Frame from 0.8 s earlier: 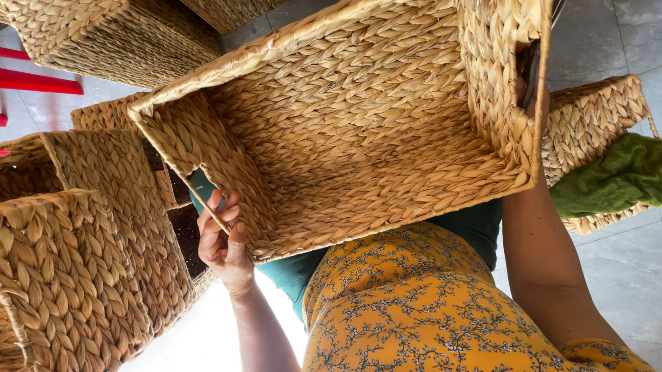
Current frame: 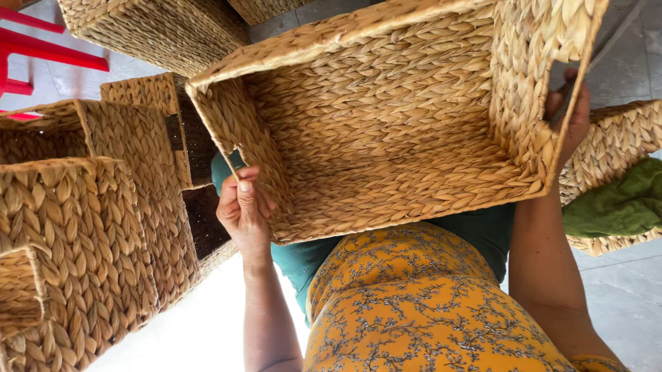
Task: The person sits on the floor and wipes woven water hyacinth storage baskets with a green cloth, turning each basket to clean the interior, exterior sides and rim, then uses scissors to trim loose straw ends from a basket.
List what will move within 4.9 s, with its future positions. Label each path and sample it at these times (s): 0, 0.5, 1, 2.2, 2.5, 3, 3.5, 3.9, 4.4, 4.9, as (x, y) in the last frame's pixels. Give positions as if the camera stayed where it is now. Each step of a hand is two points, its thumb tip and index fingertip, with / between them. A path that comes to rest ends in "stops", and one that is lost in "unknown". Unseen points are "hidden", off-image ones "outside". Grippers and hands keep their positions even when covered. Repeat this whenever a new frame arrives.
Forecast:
rectangular woven water hyacinth basket: (383, 122) (344, 113) (358, 115) (386, 117) (392, 116) (391, 117) (394, 109) (395, 113) (395, 111) (370, 116)
green cloth: (621, 204) (621, 204) (637, 196) (399, 187) (315, 190) (436, 145) (303, 174) stops
metal scissors: (588, 68) (606, 172) (605, 164) stops
left hand: (243, 182)/(256, 173) (218, 180)/(238, 188) (229, 184)/(245, 186) (258, 171)/(260, 160) (262, 170)/(264, 159) (260, 168)/(261, 156) (258, 163)/(260, 149) (262, 168)/(263, 152) (262, 168)/(262, 151) (248, 172)/(245, 156)
right hand: (569, 86)/(564, 72) (578, 178)/(610, 169) (587, 185)/(615, 174) (406, 168)/(394, 159) (330, 210)/(322, 196) (440, 159)/(446, 153) (317, 84)/(314, 66) (308, 50)/(317, 53) (313, 59)/(316, 57) outside

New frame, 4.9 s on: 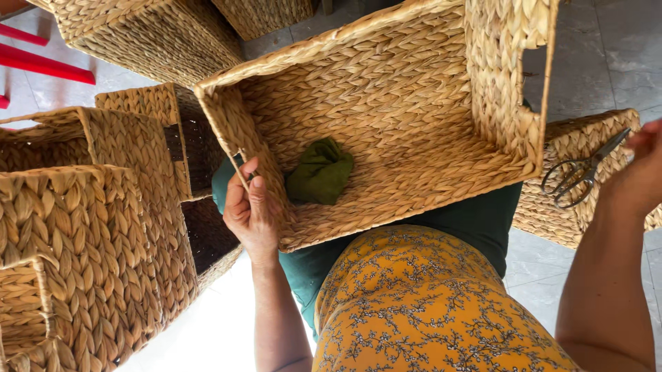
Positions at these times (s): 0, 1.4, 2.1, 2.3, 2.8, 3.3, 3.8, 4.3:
rectangular woven water hyacinth basket: (372, 124) (406, 125) (400, 119) stops
metal scissors: (588, 167) (461, 157) (385, 98) (388, 92) (392, 96) (367, 86) (351, 72) (349, 74)
left hand: (258, 179)/(253, 163) (277, 178)/(274, 161) (276, 171)/(259, 167) (336, 103)/(312, 79) (309, 56)/(298, 70) (298, 62)/(296, 65) stops
right hand: (656, 118)/(643, 122) (510, 181)/(483, 133) (403, 117)/(390, 85) (399, 112)/(393, 84) (395, 115)/(389, 90) (369, 102)/(371, 82) (350, 87)/(353, 68) (354, 87)/(353, 63)

